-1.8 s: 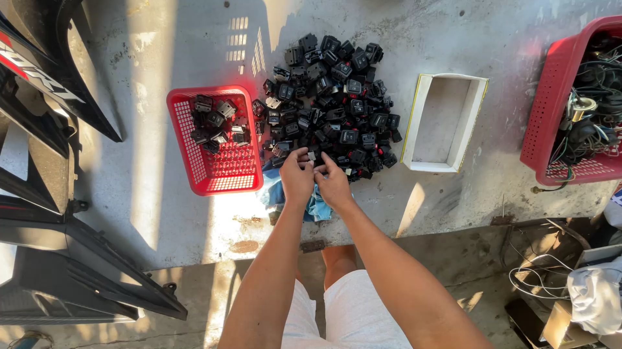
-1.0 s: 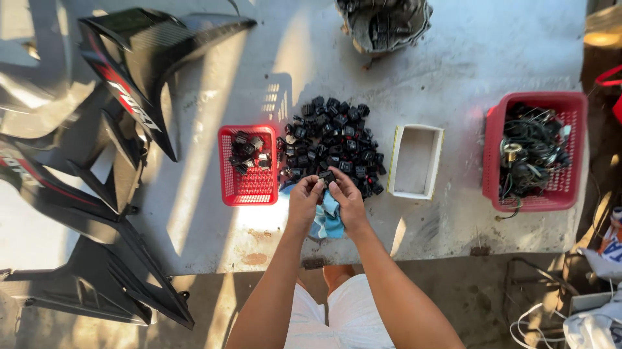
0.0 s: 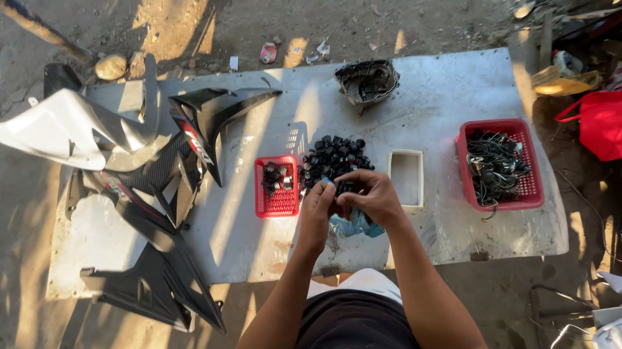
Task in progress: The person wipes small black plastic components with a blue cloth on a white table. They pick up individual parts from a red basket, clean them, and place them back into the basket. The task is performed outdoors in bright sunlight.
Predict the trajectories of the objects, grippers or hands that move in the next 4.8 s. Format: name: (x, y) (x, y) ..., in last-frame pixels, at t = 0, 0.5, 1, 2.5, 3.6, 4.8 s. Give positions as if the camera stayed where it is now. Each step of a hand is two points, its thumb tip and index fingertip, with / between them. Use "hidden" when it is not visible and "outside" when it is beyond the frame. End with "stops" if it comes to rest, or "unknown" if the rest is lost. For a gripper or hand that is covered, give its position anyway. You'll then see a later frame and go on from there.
blue cloth: (355, 222) (361, 215) (370, 170) (352, 175) (353, 178) (348, 190)
small black plastic switch component: (344, 189) (338, 178) stops
left hand: (331, 185)/(338, 195) (323, 176)/(343, 180) (326, 175)/(335, 183) stops
right hand: (338, 200)/(340, 181) (362, 161)/(346, 164) (399, 147)/(390, 156) (347, 169)/(338, 168) stops

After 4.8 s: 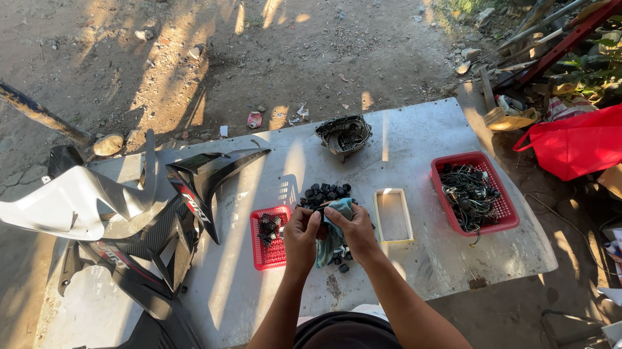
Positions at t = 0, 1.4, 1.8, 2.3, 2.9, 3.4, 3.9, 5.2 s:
blue cloth: (333, 225) (336, 231) (335, 231) (332, 227) (335, 238) (327, 231) (327, 214) (338, 226)
small black plastic switch component: (321, 212) (322, 214) (323, 213) (315, 205) (318, 208) (311, 211) (305, 210) hidden
left hand: (316, 212)/(320, 216) (312, 213)/(319, 219) (314, 213)/(319, 220) (306, 205)/(317, 217) (311, 210)/(318, 204) (302, 212)/(307, 201) (297, 213)/(309, 209) (325, 228)/(333, 221)
right hand: (330, 207)/(325, 207) (350, 193)/(331, 194) (349, 194)/(328, 193) (345, 192)/(324, 193) (339, 200)/(327, 198) (339, 197)/(325, 200) (345, 189)/(334, 185) (333, 221)/(331, 218)

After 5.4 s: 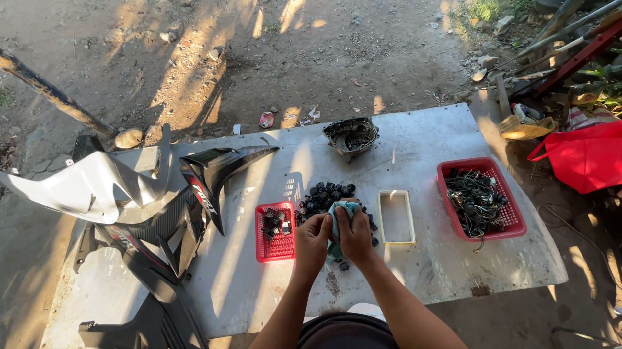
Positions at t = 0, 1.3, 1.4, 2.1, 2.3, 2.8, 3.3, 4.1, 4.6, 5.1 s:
blue cloth: (340, 215) (336, 226) (335, 224) (331, 223) (337, 222) (342, 228) (348, 203) (322, 212) (315, 212) (314, 213)
small black plastic switch component: hidden (327, 216) (319, 215) (318, 218) (327, 217) (332, 217) (334, 201) (309, 198) hidden hidden
left hand: (329, 216)/(336, 215) (331, 225)/(324, 213) (319, 216)/(317, 208) (325, 217)/(321, 206) (332, 220)/(329, 208) (339, 219)/(332, 206) (339, 200)/(334, 192) (301, 192)/(308, 183) (300, 197)/(302, 183) (304, 201)/(306, 190)
right hand: (339, 207)/(335, 213) (348, 197)/(344, 214) (355, 193)/(344, 208) (335, 205)/(333, 210) (342, 204)/(348, 212) (339, 200)/(331, 208) (342, 186)/(342, 190) (339, 182)/(321, 166) (313, 194)/(310, 202) (314, 187)/(309, 203)

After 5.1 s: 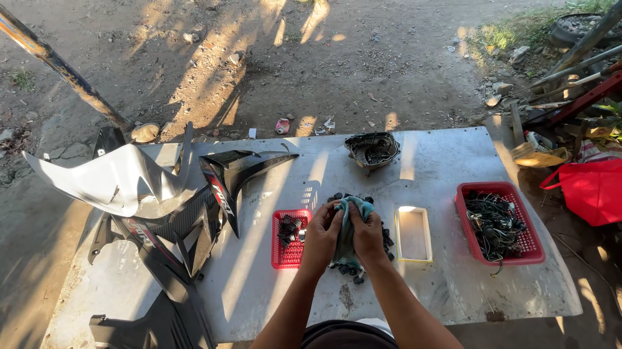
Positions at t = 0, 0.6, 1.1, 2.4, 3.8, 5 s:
blue cloth: (349, 225) (358, 232) (375, 235) (359, 239) (364, 229) (350, 236)
small black plastic switch component: hidden hidden (363, 217) (349, 223) (350, 221) hidden
left hand: (342, 212)/(342, 201) (346, 215)/(346, 199) (367, 221)/(366, 206) (347, 217)/(355, 206) (353, 220)/(353, 208) (338, 217)/(345, 209)
right hand: (350, 198)/(343, 214) (351, 211)/(352, 222) (386, 204)/(379, 211) (359, 217)/(355, 214) (363, 217)/(365, 216) (347, 215)/(335, 222)

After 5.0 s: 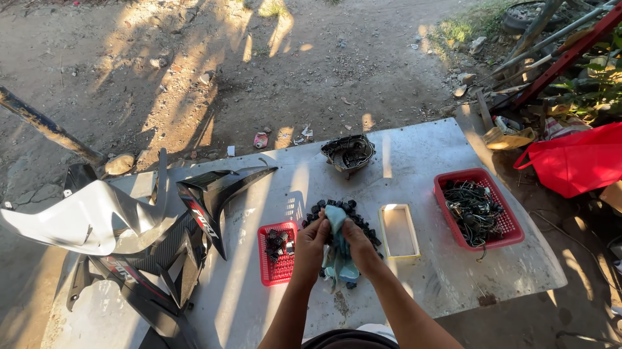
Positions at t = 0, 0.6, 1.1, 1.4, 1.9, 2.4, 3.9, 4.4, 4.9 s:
blue cloth: (337, 240) (343, 238) (349, 249) (348, 249) (348, 240) (346, 241) (333, 243) (331, 236) (336, 247)
left hand: (324, 223)/(330, 214) (331, 219)/(338, 211) (341, 223)/(348, 217) (329, 217)/(340, 205) (340, 219)/(338, 208) (333, 217)/(336, 207) (316, 213)/(326, 208) (314, 215)/(322, 213) (329, 220)/(330, 215)
right hand: (332, 220)/(321, 228) (333, 228)/(332, 215) (353, 218)/(348, 218) (364, 209)/(348, 201) (351, 217)/(346, 202) (346, 222)/(343, 206) (336, 221)/(336, 207) (325, 228)/(317, 208) (344, 220)/(335, 217)

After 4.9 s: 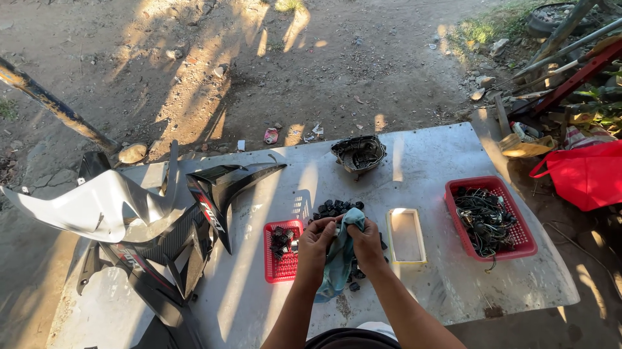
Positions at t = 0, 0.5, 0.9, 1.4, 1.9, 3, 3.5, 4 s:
left hand: (335, 222)/(336, 218) (323, 223)/(327, 219) (326, 221)/(325, 217) (328, 222)/(327, 217) (334, 226)/(332, 220) (340, 228)/(336, 221) (338, 230)/(333, 222) (324, 227)/(324, 222)
right hand: (350, 223)/(340, 219) (339, 240)/(333, 221) (336, 228)/(340, 230) (335, 233)/(338, 221) (348, 230)/(345, 214) (349, 229)/(347, 210) (350, 233)/(345, 214) (341, 242)/(339, 213)

